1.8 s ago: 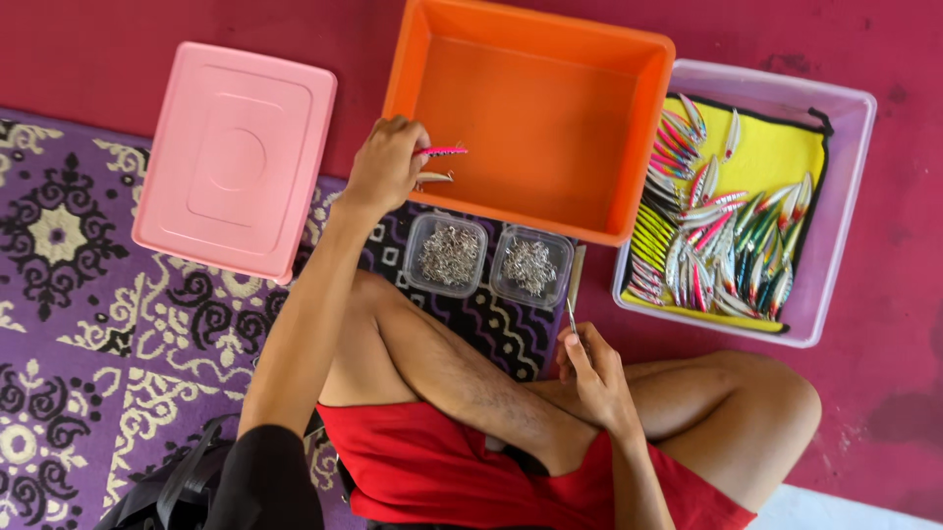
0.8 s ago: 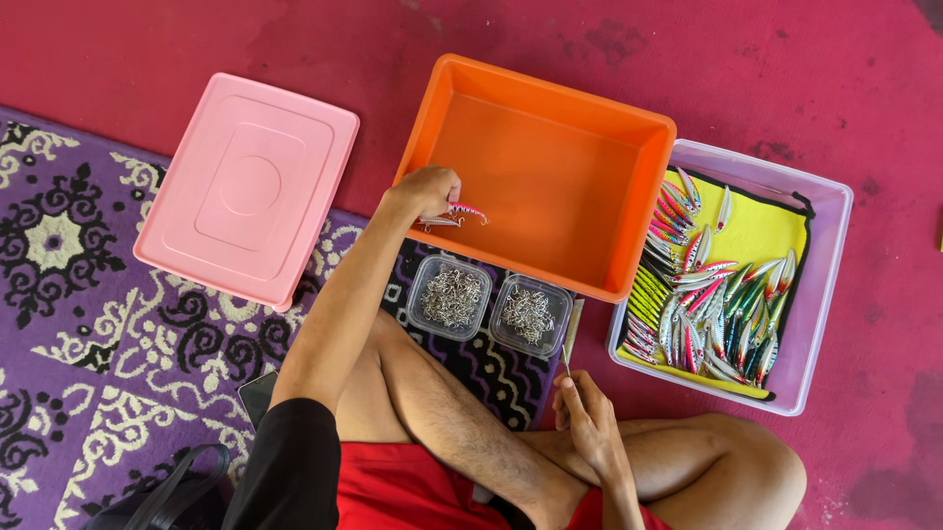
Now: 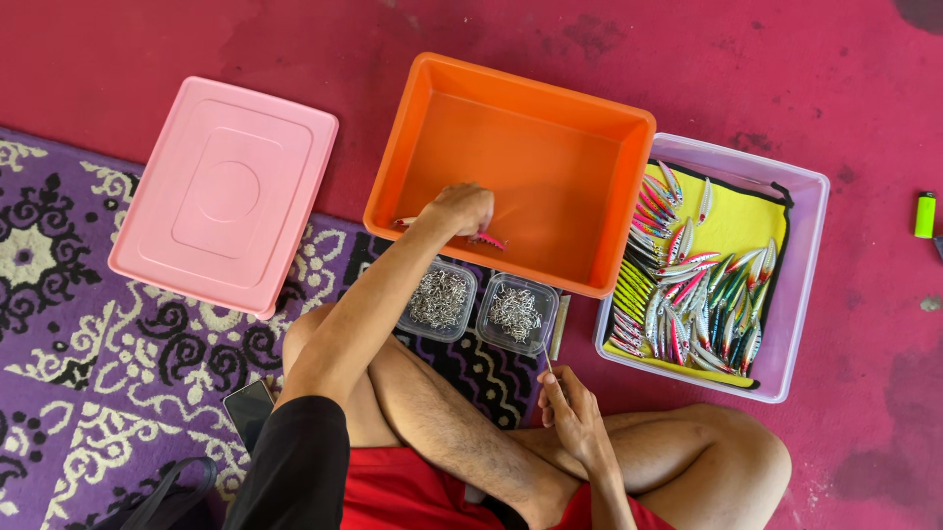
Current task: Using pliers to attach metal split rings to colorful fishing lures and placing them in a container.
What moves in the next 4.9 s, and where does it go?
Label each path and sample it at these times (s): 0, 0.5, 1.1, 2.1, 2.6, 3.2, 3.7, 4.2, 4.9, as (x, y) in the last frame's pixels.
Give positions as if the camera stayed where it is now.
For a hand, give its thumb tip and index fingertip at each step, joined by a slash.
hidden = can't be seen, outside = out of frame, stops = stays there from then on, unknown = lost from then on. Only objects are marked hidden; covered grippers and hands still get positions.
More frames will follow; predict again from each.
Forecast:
black-handled pliers: (550, 371) (548, 368) (548, 367) (550, 369) (549, 363) (709, 369) (725, 317) (726, 298) (800, 333)
white fishing lure with red head: (408, 221) (418, 226) (429, 232) (428, 229) (428, 227) (443, 227) (425, 219) stops
left hand: (478, 238)/(480, 237) (445, 219)/(455, 211) (426, 224)/(442, 225) (470, 227)/(476, 227) (434, 223)/(430, 214) (451, 217)/(452, 207) (576, 396)/(583, 380) (585, 403)/(589, 382) (578, 399)/(584, 375)
right hand: (547, 373)/(537, 388) (546, 371)/(536, 386) (547, 371)/(536, 387) (549, 371)/(543, 392) (544, 368)/(546, 389) (671, 361)/(678, 351) (707, 319)/(718, 311) (711, 303)/(730, 295) (780, 329)/(791, 323)

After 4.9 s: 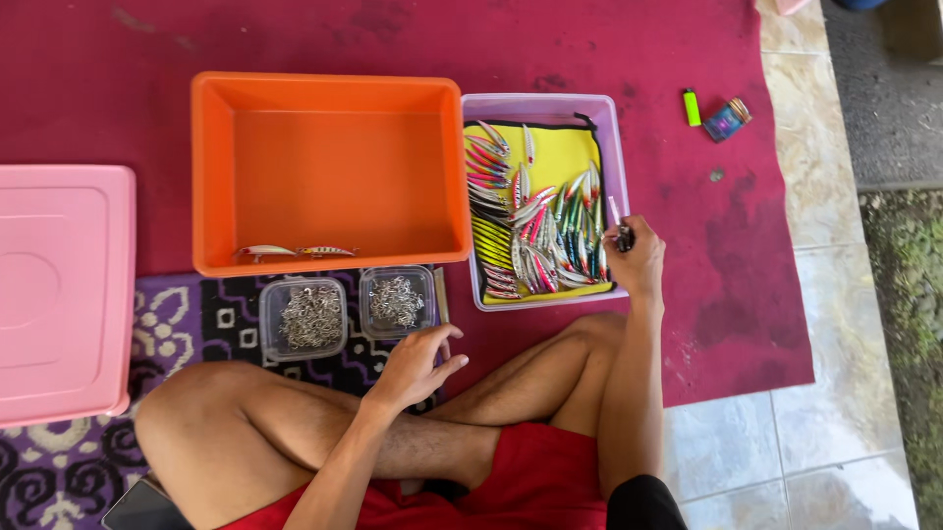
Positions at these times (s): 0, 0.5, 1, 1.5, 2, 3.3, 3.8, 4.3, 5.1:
black-handled pliers: (622, 234) (574, 262) (614, 235) (595, 251) (574, 222) (452, 299) (417, 311) (395, 294) (429, 335)
silver-white fishing lure: hidden hidden hidden hidden hidden (345, 303) (285, 313) (293, 308) (354, 317)
left hand: (464, 361)/(463, 338) (463, 360)/(464, 337) (465, 361)/(465, 338) (464, 360)/(463, 338) (464, 361)/(462, 337) (347, 297)/(357, 294) (262, 301)/(274, 281) (294, 298)/(312, 282) (375, 309)/(384, 311)
right hand: (608, 236)/(614, 229) (564, 283)/(570, 257) (583, 240)/(599, 234) (578, 257)/(584, 243) (548, 228)/(558, 221) (424, 310)/(433, 300) (402, 321)/(420, 306) (385, 303)/(408, 296) (422, 335)/(422, 322)

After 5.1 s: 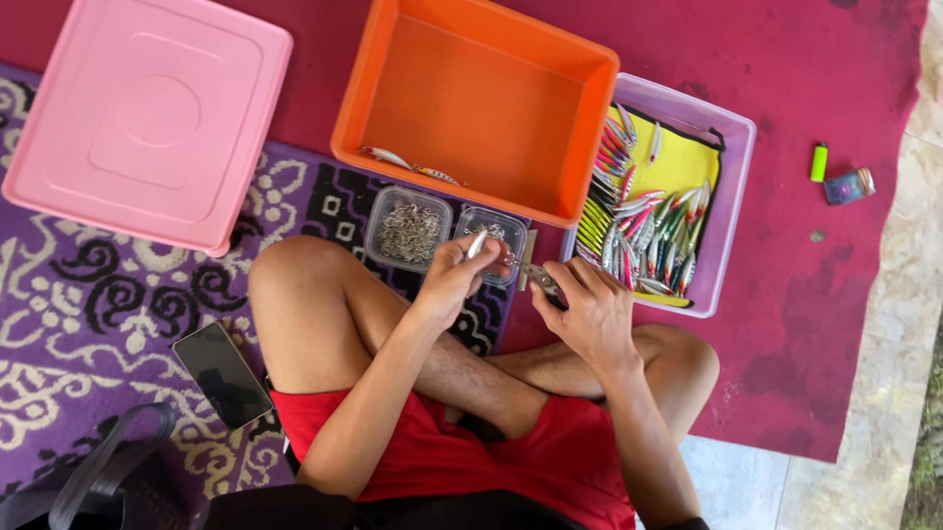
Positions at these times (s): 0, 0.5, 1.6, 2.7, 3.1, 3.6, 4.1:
black-handled pliers: (547, 284) (560, 297) (526, 274) (567, 296) (574, 291) (577, 295) (570, 303)
silver-white fishing lure: (476, 244) (494, 265) (481, 248) (513, 273) (511, 273) (513, 271) (518, 275)
left hand: (500, 244)/(503, 249) (521, 283)/(522, 272) (507, 257)/(507, 252) (541, 290)/(544, 277) (538, 291)/(540, 273) (542, 293)/(537, 272) (553, 299)/(552, 268)
right hand: (539, 282)/(545, 270) (549, 296)/(561, 287) (518, 282)/(528, 274) (547, 292)/(555, 293) (553, 291)/(561, 289) (545, 293)/(557, 291) (541, 296)/(559, 294)

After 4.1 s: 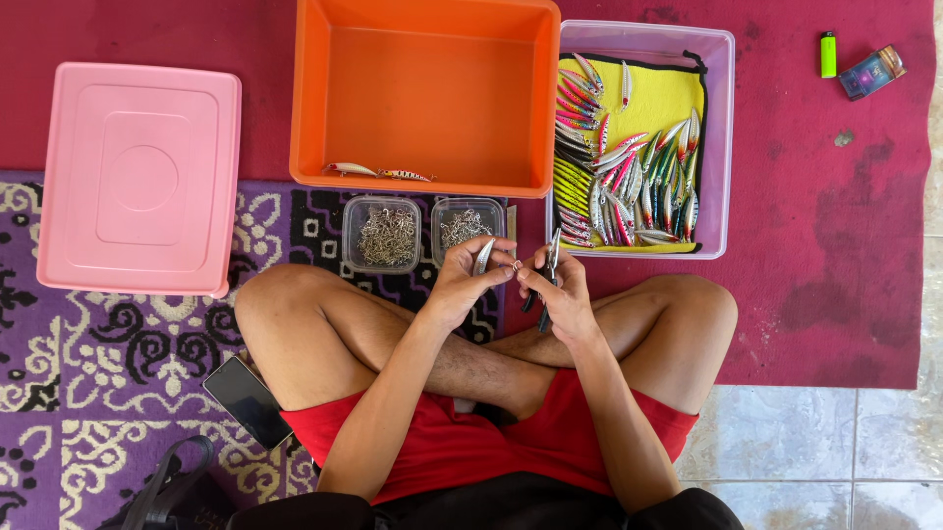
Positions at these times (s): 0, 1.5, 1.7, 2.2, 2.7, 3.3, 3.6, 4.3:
black-handled pliers: (548, 272) (554, 289) (551, 293) (550, 290) (557, 283) (534, 284) (508, 302) (506, 299)
silver-white fishing lure: (483, 256) (483, 256) (483, 256) (483, 256) (484, 257) (463, 243) (460, 242) (467, 246)
small metal split ring: (517, 265) (517, 276) (517, 275) (514, 275) (516, 276) (497, 258) stops
left hand: (523, 272)/(517, 242) (514, 278)/(511, 246) (515, 278)/(511, 245) (514, 278)/(506, 246) (515, 279)/(503, 247) (492, 256)/(480, 230) (493, 256)/(479, 231) (500, 261)/(487, 232)
right hand: (517, 272)/(535, 266) (519, 271)/(538, 287) (518, 269)/(537, 288) (516, 272)/(533, 286) (518, 270)/(542, 283) (553, 257)/(517, 272) (515, 286)/(478, 299) (509, 280)/(482, 307)

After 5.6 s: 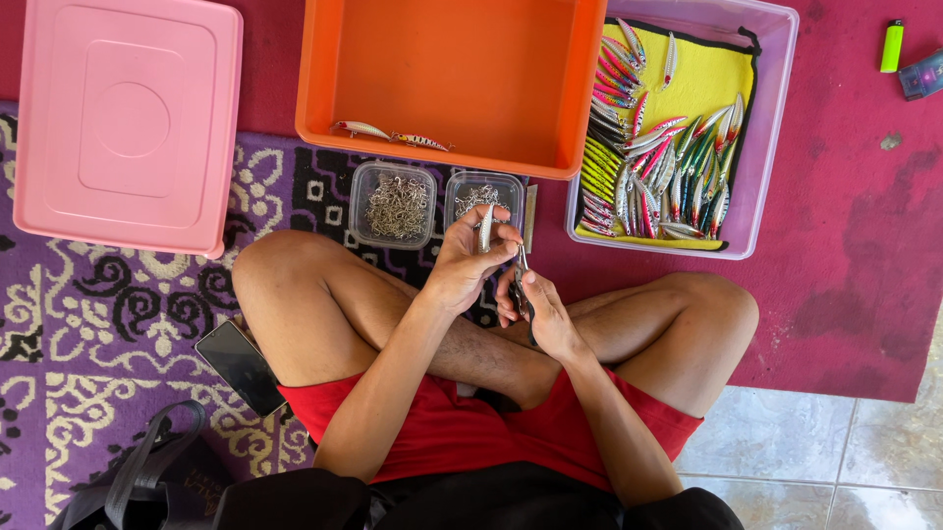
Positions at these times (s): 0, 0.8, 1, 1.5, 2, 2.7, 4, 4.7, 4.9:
black-handled pliers: (522, 287) (521, 286) (522, 286) (534, 290) (534, 291) (533, 289) (537, 288) (536, 271) (538, 279)
silver-white fishing lure: (486, 228) (485, 229) (485, 228) (498, 247) (500, 259) stops
left hand: (520, 247)/(508, 215) (520, 247)/(507, 217) (520, 245)/(507, 218) (504, 241)/(520, 220) (520, 256)/(538, 244) (515, 249)/(533, 239) stops
right hand: (528, 270)/(497, 292) (527, 268)/(499, 293) (529, 268)/(502, 295) (543, 269)/(510, 300) (544, 271)/(511, 302) (542, 269)/(510, 298) (542, 266)/(515, 298) (533, 271)/(537, 270) (537, 260)/(525, 309)

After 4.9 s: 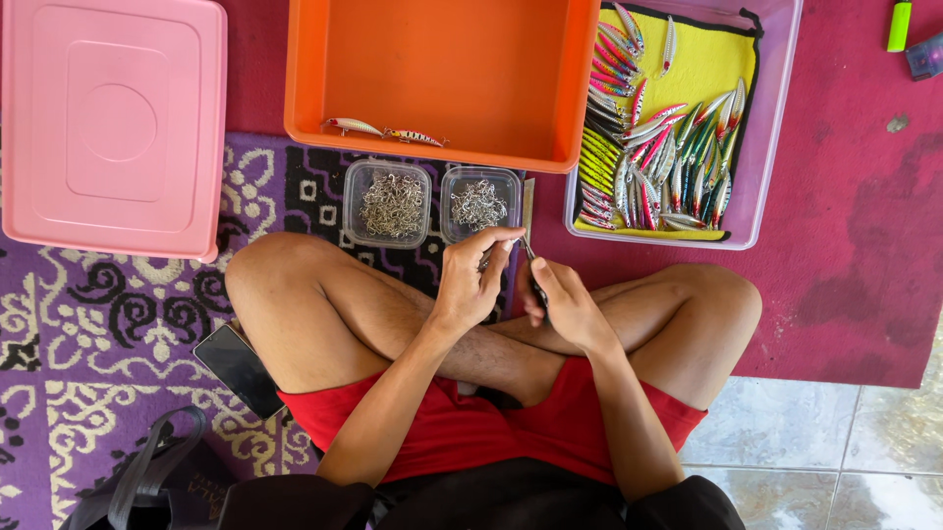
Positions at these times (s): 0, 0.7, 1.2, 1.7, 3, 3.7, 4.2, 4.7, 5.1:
black-handled pliers: (535, 274) (529, 260) (533, 280) (530, 281) (525, 253) (531, 259) (513, 255) (511, 254) (520, 255)
silver-white fishing lure: (492, 252) (495, 241) (493, 250) (493, 249) (491, 247) (433, 211) (427, 200) (431, 211) (436, 214)
left hand: (509, 237)/(529, 228) (504, 241)/(519, 218) (506, 238)/(525, 230) (501, 237)/(522, 229) (499, 241)/(505, 208) (438, 207)/(440, 181) (434, 201)/(421, 177) (440, 202)/(429, 178) (454, 203)/(432, 180)
right hand: (533, 255)/(523, 304) (525, 277)/(525, 256) (538, 251)/(518, 290) (530, 254)/(507, 290) (521, 257)/(527, 279) (526, 267)/(534, 271) (507, 263)/(521, 254) (509, 262)/(523, 260) (515, 265)/(525, 260)

